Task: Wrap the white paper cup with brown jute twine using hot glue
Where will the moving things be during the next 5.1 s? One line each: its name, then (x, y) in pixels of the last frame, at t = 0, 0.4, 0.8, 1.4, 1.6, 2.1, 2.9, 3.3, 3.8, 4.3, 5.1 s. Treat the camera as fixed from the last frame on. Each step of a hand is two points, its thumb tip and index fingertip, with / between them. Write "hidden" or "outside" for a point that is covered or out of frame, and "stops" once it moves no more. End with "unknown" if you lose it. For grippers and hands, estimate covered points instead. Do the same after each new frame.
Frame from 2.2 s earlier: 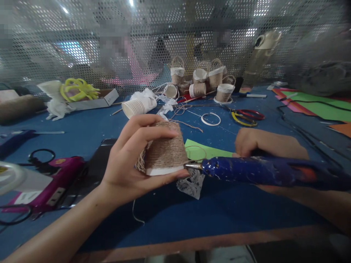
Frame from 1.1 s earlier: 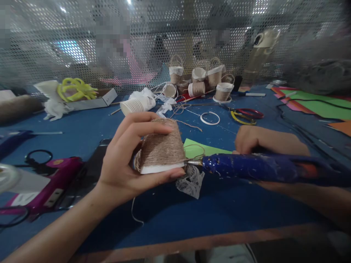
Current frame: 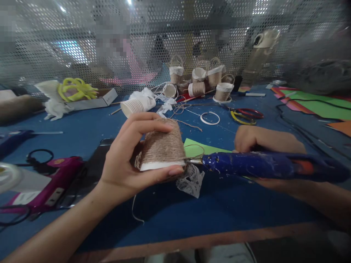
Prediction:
twine-wrapped white paper cup: (163, 147) (162, 147) (168, 156) (173, 163) (173, 164) (173, 165) (177, 169) (177, 169) (177, 170) (177, 169) (175, 166)
blue hot glue gun: (269, 166) (269, 167) (265, 169) (260, 173) (259, 175) (258, 175) (253, 189) (252, 190) (253, 191) (253, 191) (254, 185)
brown jute twine strand: hidden hidden (187, 147) (189, 152) (190, 152) (190, 152) (186, 159) (187, 159) (186, 159) (186, 159) (188, 156)
left hand: (183, 169)/(168, 131) (183, 171)/(169, 131) (190, 178)/(184, 144) (187, 180)/(189, 154) (188, 180)/(189, 154) (187, 182)/(188, 153) (189, 186)/(190, 159) (189, 186)/(190, 159) (190, 187)/(190, 159) (189, 185)/(192, 159) (187, 184)/(189, 155)
right hand: (234, 160)/(250, 162) (236, 161)/(251, 161) (234, 161)/(248, 162) (230, 157)/(243, 164) (234, 156)/(244, 165) (232, 157)/(240, 164) (227, 161)/(236, 173) (227, 161)/(233, 173) (228, 163)/(234, 175) (231, 162)/(232, 174) (234, 157)/(238, 172)

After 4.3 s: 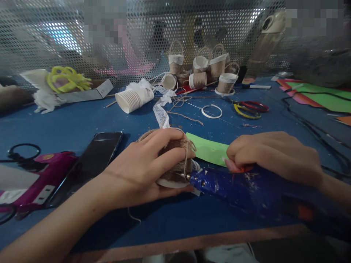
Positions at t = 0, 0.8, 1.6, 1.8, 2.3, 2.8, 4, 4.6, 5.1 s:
twine-wrapped white paper cup: (176, 167) (174, 162) (174, 161) (174, 161) (173, 159) (173, 158) (165, 147) (170, 151) (170, 149)
blue hot glue gun: (262, 192) (264, 185) (266, 166) (265, 158) (260, 147) (254, 143) (259, 114) (270, 140) (271, 152)
brown jute twine strand: (186, 155) (188, 152) (187, 142) (185, 140) (185, 142) (186, 140) (181, 128) (183, 137) (185, 138)
left hand: (189, 183)/(193, 156) (187, 182)/(189, 151) (189, 187)/(192, 137) (188, 185)/(190, 136) (187, 181)/(188, 131) (188, 180)/(187, 132) (184, 154)/(172, 119) (185, 157)/(178, 130) (189, 167)/(181, 132)
right hand: (237, 159)/(237, 172) (241, 154)/(244, 170) (240, 150)/(246, 155) (235, 150)/(246, 149) (234, 143)/(246, 147) (232, 140)/(242, 147) (230, 127)/(250, 136) (233, 146)/(246, 150) (231, 155)/(251, 156)

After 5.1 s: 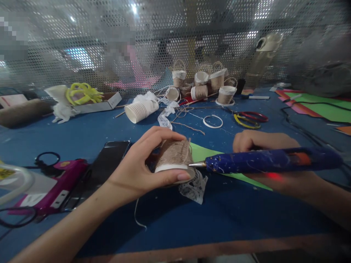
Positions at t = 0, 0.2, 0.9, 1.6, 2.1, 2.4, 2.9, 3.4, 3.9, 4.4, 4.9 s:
blue hot glue gun: (267, 161) (267, 165) (269, 166) (270, 165) (268, 170) (270, 166) (270, 167) (262, 172) (270, 173) (268, 175) (271, 171)
brown jute twine strand: (188, 148) (190, 152) (188, 149) (187, 147) (188, 150) (187, 147) (186, 146) (190, 161) (187, 154) (188, 156) (183, 149)
left hand: (192, 174)/(185, 142) (194, 179)/(186, 144) (192, 173)/(182, 140) (190, 169)/(180, 137) (189, 173)/(181, 140) (190, 168)/(180, 137) (188, 167)/(178, 135) (190, 179)/(190, 149) (192, 172)/(181, 140) (194, 178)/(184, 143) (189, 166)/(179, 137)
right hand: (231, 164)/(250, 165) (231, 165)/(249, 167) (236, 163)/(256, 166) (235, 163)/(255, 166) (237, 166)/(257, 171) (235, 162)/(256, 166) (234, 164)/(254, 166) (237, 167)/(250, 168) (239, 166)/(251, 168) (236, 169)/(251, 170) (238, 163)/(255, 169)

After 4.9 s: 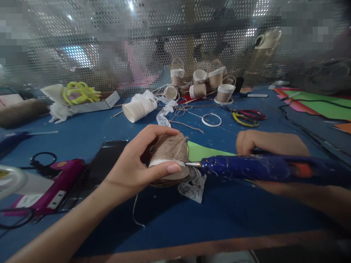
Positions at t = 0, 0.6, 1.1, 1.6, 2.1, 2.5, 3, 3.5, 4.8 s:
twine-wrapped white paper cup: (170, 155) (169, 154) (170, 154) (158, 144) (167, 158) (177, 170) (179, 167) (180, 164) (184, 165)
blue hot glue gun: (269, 169) (269, 168) (268, 168) (250, 172) (216, 146) (212, 148) (221, 145) stops
brown jute twine strand: (181, 148) (177, 144) (177, 140) (174, 130) (180, 146) (193, 164) (205, 173) (207, 178) (207, 181)
left hand: (186, 164)/(176, 136) (177, 154)/(174, 134) (178, 149)/(175, 133) (145, 120)/(160, 124) (168, 154)/(173, 132) (193, 201)/(188, 140) (195, 196)/(188, 144) (197, 199)/(185, 142) (200, 211)/(183, 141)
right hand: (236, 161)/(253, 166) (239, 160)/(255, 168) (238, 161)/(255, 166) (241, 163)/(251, 164) (222, 151)/(210, 128) (209, 159)/(196, 139) (219, 176)/(223, 184) (213, 179)/(223, 190) (207, 182)/(219, 191)

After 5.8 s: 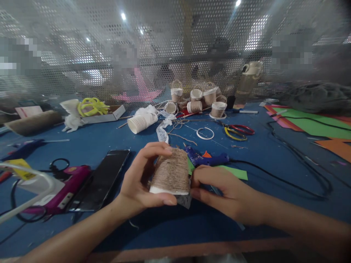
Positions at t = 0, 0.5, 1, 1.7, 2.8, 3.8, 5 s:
twine-wrapped white paper cup: (172, 173) (170, 172) (170, 173) (174, 177) (175, 179) (176, 188) (176, 196)
brown jute twine strand: (190, 188) (189, 188) (189, 187) (190, 192) (191, 193) (194, 199) (195, 205)
left hand: (178, 212)/(170, 155) (178, 207)/(170, 154) (178, 204)/(171, 154) (180, 207)/(178, 160) (182, 212)/(180, 161) (189, 224)/(188, 172) (191, 234)/(194, 182)
right hand: (190, 190)/(206, 201) (191, 189)/(201, 200) (190, 191)/(193, 198) (189, 197)/(193, 200) (189, 197)/(191, 199) (193, 198)/(194, 201) (192, 204)/(193, 204)

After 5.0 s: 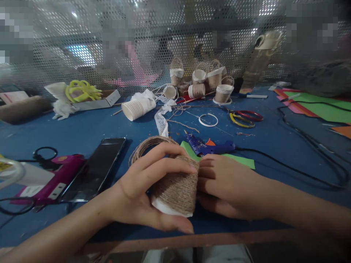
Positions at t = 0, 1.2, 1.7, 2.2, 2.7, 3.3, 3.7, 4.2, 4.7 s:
twine-wrapped white paper cup: (176, 188) (172, 177) (171, 177) (168, 167) (168, 165) (170, 160) (173, 161) (176, 162) (175, 169)
brown jute twine strand: (197, 195) (195, 189) (195, 188) (193, 185) (193, 181) (193, 180) (195, 183) (195, 177) (200, 183)
left hand: (194, 230)/(198, 174) (192, 219)/(189, 162) (194, 217)/(188, 160) (188, 207)/(181, 152) (184, 209)/(175, 149) (182, 193)/(174, 146) (186, 204)/(179, 148) (186, 183)/(184, 151) (181, 189)/(183, 147)
right hand: (194, 194)/(194, 194) (193, 190)/(198, 194) (193, 190)/(198, 194) (198, 188)/(202, 196) (198, 183)/(202, 192) (199, 185)/(200, 192) (187, 194)/(198, 191) (195, 179)/(203, 186) (219, 148)/(206, 140)

